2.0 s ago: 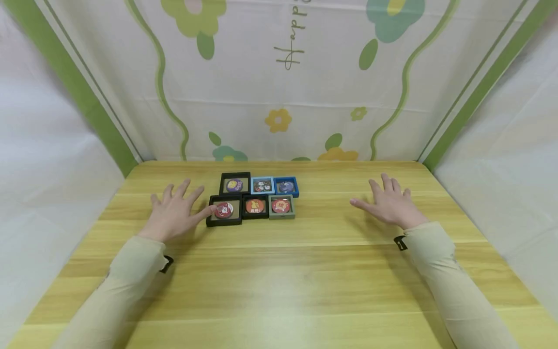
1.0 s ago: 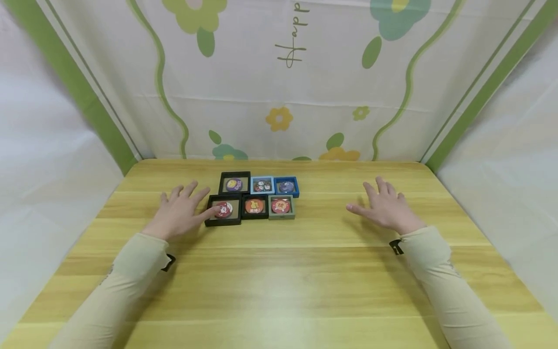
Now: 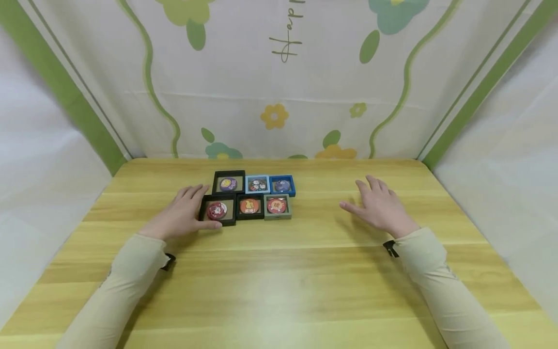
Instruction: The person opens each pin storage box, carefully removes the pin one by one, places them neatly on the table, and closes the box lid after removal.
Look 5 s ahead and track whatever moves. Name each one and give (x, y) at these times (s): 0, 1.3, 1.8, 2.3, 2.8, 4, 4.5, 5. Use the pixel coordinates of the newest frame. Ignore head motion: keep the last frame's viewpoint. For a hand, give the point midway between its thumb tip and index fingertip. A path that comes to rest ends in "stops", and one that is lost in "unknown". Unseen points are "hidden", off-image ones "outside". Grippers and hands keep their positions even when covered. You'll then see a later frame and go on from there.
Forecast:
black square pin display box: (218, 210) (218, 214) (217, 216) (215, 217) (213, 214) (231, 200) (242, 202) (256, 205)
round red and white pin: (216, 210) (215, 216) (213, 217) (213, 219) (211, 215) (232, 203) (243, 204) (257, 207)
left hand: (211, 206) (214, 210) (215, 211) (215, 207) (214, 199) (217, 193) (227, 195) (239, 198)

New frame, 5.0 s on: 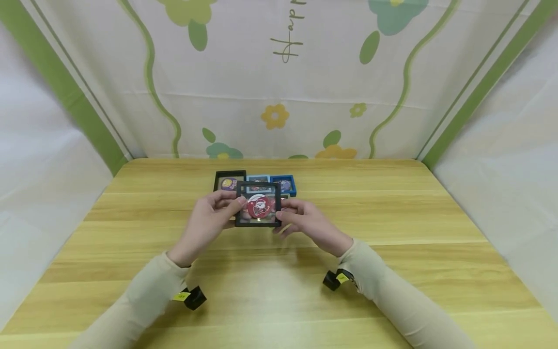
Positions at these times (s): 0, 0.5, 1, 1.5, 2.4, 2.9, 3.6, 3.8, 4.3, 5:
black square pin display box: (258, 205) (264, 219) (263, 221) (265, 220) (261, 221) (264, 221) (265, 221) (265, 221) (266, 225) (266, 226)
round red and white pin: (259, 207) (265, 219) (263, 223) (263, 222) (262, 219) hidden hidden hidden (264, 222) (264, 223)
left hand: (241, 198) (255, 206) (267, 222) (266, 220) (263, 212) (260, 212) (263, 213) (263, 213) (265, 215) (267, 217)

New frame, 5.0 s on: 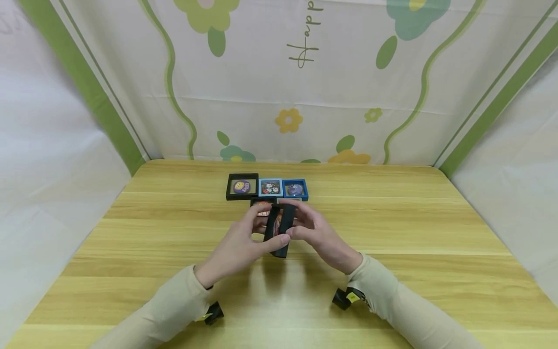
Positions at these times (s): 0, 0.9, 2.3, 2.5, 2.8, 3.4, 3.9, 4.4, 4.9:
left hand: (280, 221) (278, 226) (277, 228) (277, 230) stops
right hand: (284, 216) (281, 226) stops

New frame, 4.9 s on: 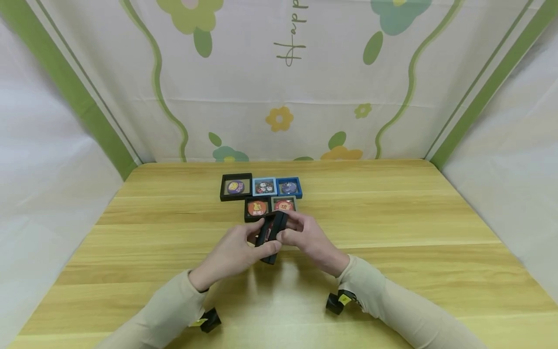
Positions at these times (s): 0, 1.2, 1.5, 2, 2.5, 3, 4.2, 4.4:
black square pin display box: (271, 237) (261, 229) (261, 230) (264, 232) (265, 237) (267, 217) stops
round red and white pin: (269, 234) (260, 227) (260, 227) (263, 230) (264, 235) (266, 216) stops
left hand: (271, 232) (262, 226) (262, 225) (267, 229) (270, 235) (262, 218) (251, 204) (250, 204)

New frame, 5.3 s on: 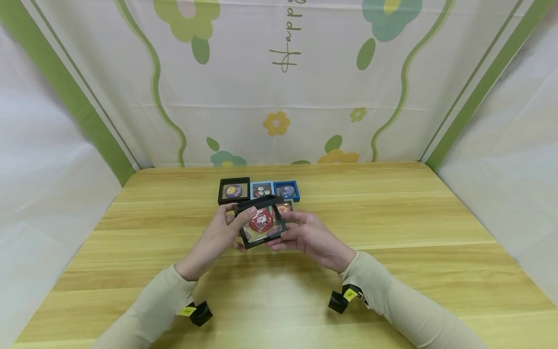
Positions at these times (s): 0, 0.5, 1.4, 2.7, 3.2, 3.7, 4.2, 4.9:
black square pin display box: (262, 222) (262, 224) (259, 228) (269, 242) (267, 237) (264, 233) (248, 219) (252, 221)
round red and white pin: (262, 221) (262, 224) (259, 228) (272, 242) (273, 239) (275, 235) (284, 237) (289, 256)
left hand: (246, 207) (250, 209) (248, 209) (261, 220) (256, 217) (251, 212) (236, 200) (239, 202)
right hand: (277, 228) (278, 229) (278, 224) (273, 243) (275, 242) (278, 240) (287, 238) (293, 254)

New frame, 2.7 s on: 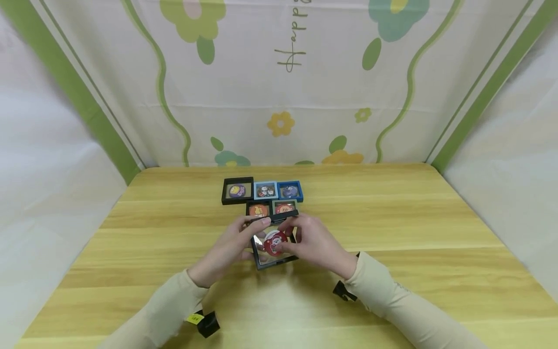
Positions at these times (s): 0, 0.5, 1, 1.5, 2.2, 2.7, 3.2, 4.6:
black square pin display box: (273, 242) (271, 238) (268, 233) (252, 219) (255, 221) (256, 223) (256, 223) (215, 218)
round red and white pin: (276, 242) (277, 239) (278, 235) (287, 237) (293, 257) stops
left hand: (264, 220) (260, 217) (255, 212) (240, 200) (242, 202) (245, 203) (244, 202) (205, 199)
right hand: (277, 243) (279, 243) (281, 240) (291, 239) (297, 255) (298, 256) (297, 258) (303, 245)

